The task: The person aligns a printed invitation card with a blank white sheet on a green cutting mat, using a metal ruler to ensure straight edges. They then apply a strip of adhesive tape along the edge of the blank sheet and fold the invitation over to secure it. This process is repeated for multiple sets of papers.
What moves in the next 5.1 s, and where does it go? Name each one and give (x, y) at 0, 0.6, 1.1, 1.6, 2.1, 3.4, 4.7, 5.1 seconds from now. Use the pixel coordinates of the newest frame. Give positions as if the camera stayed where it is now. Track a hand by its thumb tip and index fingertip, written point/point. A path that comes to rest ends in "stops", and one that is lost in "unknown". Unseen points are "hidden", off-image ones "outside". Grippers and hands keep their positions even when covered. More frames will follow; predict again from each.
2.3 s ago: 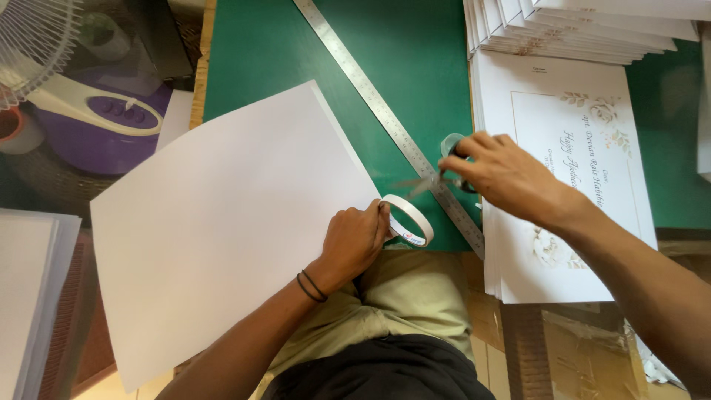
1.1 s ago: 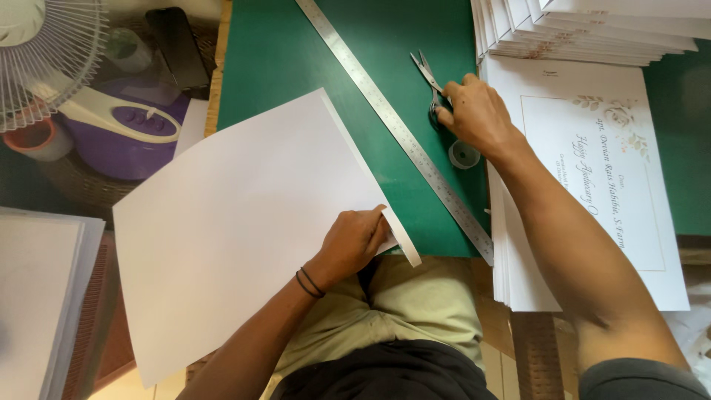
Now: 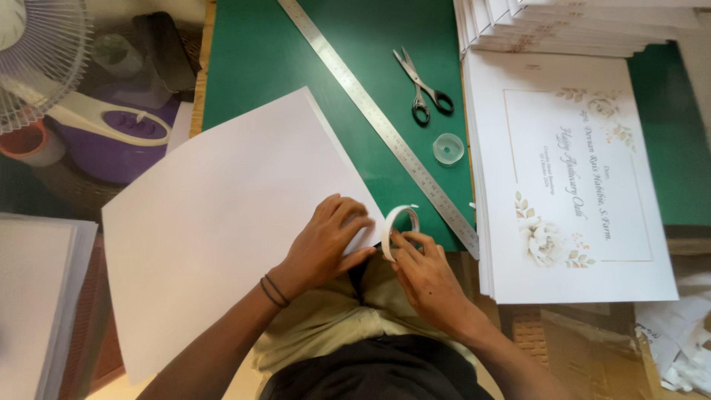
white tape roll: (400, 232) (402, 234) (378, 260) (410, 267) (418, 260) (418, 268) (395, 250) (384, 239)
floral invitation sheet: (233, 231) (236, 233) (238, 232) (241, 231) (248, 226) (243, 228) (227, 243) (224, 240)
left hand: (369, 247)/(370, 219) (367, 263)/(369, 235) (371, 221)/(377, 229) (295, 86)/(294, 91) (307, 82)/(305, 84) (304, 82)/(291, 69) (383, 234)/(380, 234) (381, 222)/(373, 228)
right hand: (394, 265)/(391, 255) (394, 268)/(393, 258) (391, 287)/(376, 283) (397, 279)/(400, 259) (408, 259)/(404, 248) (408, 259)/(405, 252) (417, 160)/(424, 145) (418, 116)/(433, 97)

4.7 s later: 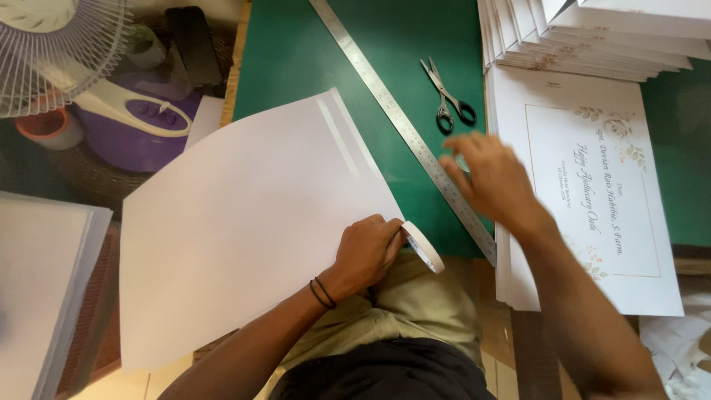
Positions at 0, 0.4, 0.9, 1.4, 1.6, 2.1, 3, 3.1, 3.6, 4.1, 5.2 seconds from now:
black-handled scissors: (447, 98) (442, 95) (426, 111) (440, 220) (440, 221) (441, 112) (478, 99) stops
white tape roll: (422, 247) (413, 235) (413, 221) (415, 221) (414, 221) (409, 241) (458, 103) stops
floral invitation sheet: (251, 231) (248, 228) (248, 224) (243, 227) (242, 227) (246, 224) (263, 231) (262, 229) (275, 178) (239, 190) (370, 240)
floral invitation sheet: hidden hidden hidden hidden hidden hidden hidden hidden (379, 223) (379, 223) (407, 34)
left hand: (403, 234)/(399, 234) (402, 221)/(392, 228) (399, 210)/(392, 217) (401, 209)/(393, 218) (399, 208)/(392, 219) (398, 224)/(403, 213) (397, 270)/(378, 190) (392, 280)/(381, 198) (151, 221)/(174, 202) (161, 302)/(173, 306) (211, 219)/(144, 158)
right hand: (443, 163)/(449, 150) (439, 123)/(454, 106) (445, 144)/(435, 116) (472, 219)/(454, 207) (473, 220)/(455, 210) (453, 140)/(463, 115) (408, 164)/(398, 142) (388, 191)/(373, 169) (417, 176)/(412, 157) (365, 302)/(353, 304) (536, 233)/(533, 199)

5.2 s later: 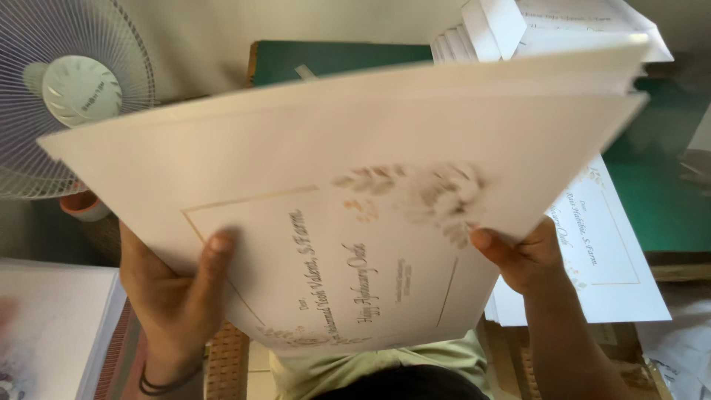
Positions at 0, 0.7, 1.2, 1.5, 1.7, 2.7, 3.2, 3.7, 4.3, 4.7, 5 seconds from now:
floral invitation sheet: (344, 239) (376, 239) (382, 278) (383, 281) (382, 279) (382, 280) (357, 248) (342, 272) (345, 266) (351, 266) (350, 269)
floral invitation sheet: (367, 89) (398, 140) hidden hidden hidden hidden hidden hidden hidden hidden hidden
left hand: (224, 230)/(176, 191) (243, 252)/(182, 219) (205, 267)/(212, 245) (146, 274)/(192, 252) (169, 282)/(185, 251) (154, 262)/(197, 244) (113, 212)/(143, 188) (239, 179)/(242, 192) (280, 166)/(275, 157) (286, 177)/(284, 168) (267, 190)/(255, 171)
right hand: (485, 229)/(479, 202) (554, 225)/(557, 176) (615, 235)/(572, 219) (629, 237)/(586, 224) (620, 245)/(587, 222) (617, 237)/(568, 229) (584, 170)/(552, 158) (367, 153)/(371, 153) (298, 162)/(289, 157) (298, 179)/(301, 170) (352, 164)/(360, 163)

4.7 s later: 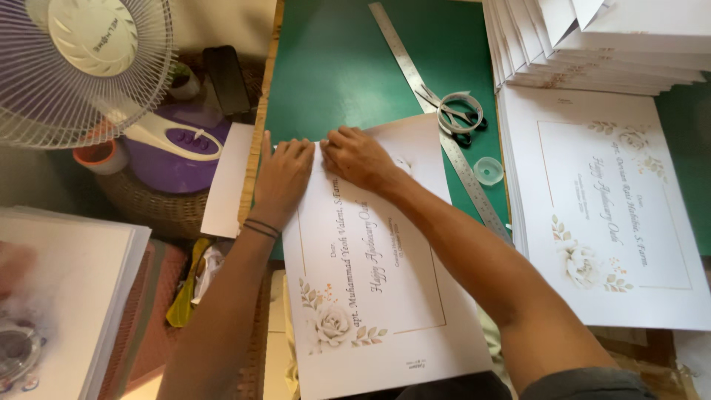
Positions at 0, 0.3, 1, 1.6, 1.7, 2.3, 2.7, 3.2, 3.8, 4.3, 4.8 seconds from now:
left hand: (312, 156)/(310, 145) (291, 169)/(279, 147) (295, 175)/(282, 154) (311, 177)/(286, 153) stops
right hand: (326, 159)/(329, 149) (385, 145)/(394, 144) (302, 157)/(291, 149) (282, 133)/(276, 124) (281, 139)/(278, 124) (282, 139)/(286, 140) (281, 130)/(287, 132) (285, 131)/(286, 135) (288, 136)/(291, 137) (293, 141)/(292, 137) (284, 131)/(287, 133)

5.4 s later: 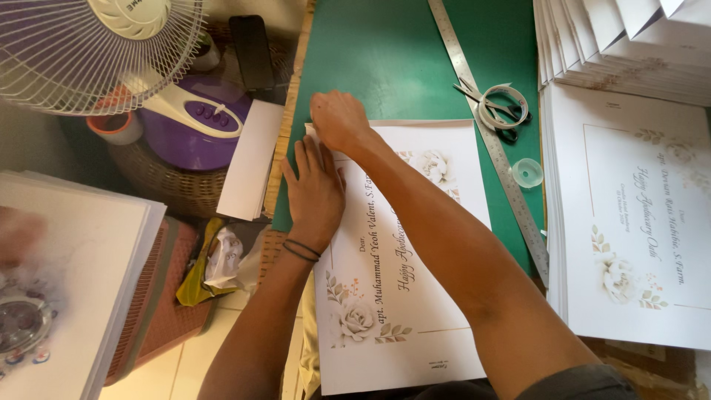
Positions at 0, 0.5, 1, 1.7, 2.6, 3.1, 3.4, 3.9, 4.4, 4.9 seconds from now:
white tape backing strip: hidden hidden hidden hidden (311, 119) (552, 134) hidden hidden hidden hidden
right hand: (321, 120)/(324, 120) (316, 116)/(325, 116) (321, 133)/(319, 121) (313, 122)/(317, 120) (309, 125)/(318, 119) (525, 145)/(528, 141) (683, 171)/(694, 163) (694, 169)/outside (360, 143)/(359, 110) (354, 136)/(352, 124)

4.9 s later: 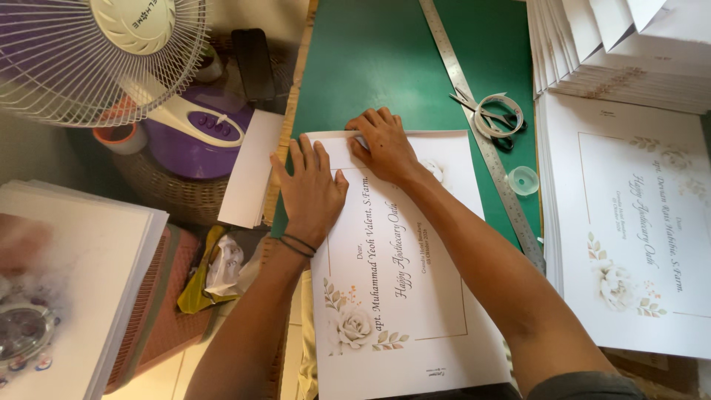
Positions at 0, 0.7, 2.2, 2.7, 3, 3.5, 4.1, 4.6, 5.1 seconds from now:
floral invitation sheet: (399, 262) (401, 261) (384, 251) (393, 262) (390, 260) (394, 252) (390, 258) (393, 253) (395, 251)
left hand: (338, 173)/(316, 143) (346, 166)/(339, 138) (309, 164)/(301, 153) (322, 160)/(302, 143) (334, 146)/(330, 139) (316, 166)/(302, 140) (312, 180)/(293, 156) (328, 183)/(299, 154) (330, 179)/(300, 151)
right hand: (353, 143)/(351, 130) (375, 155)/(379, 146) (435, 159)/(446, 123) (347, 135)/(345, 139) (353, 146)/(341, 139) (388, 143)/(396, 144) (329, 186)/(315, 169) (296, 127)/(291, 125) (297, 137)/(307, 128)

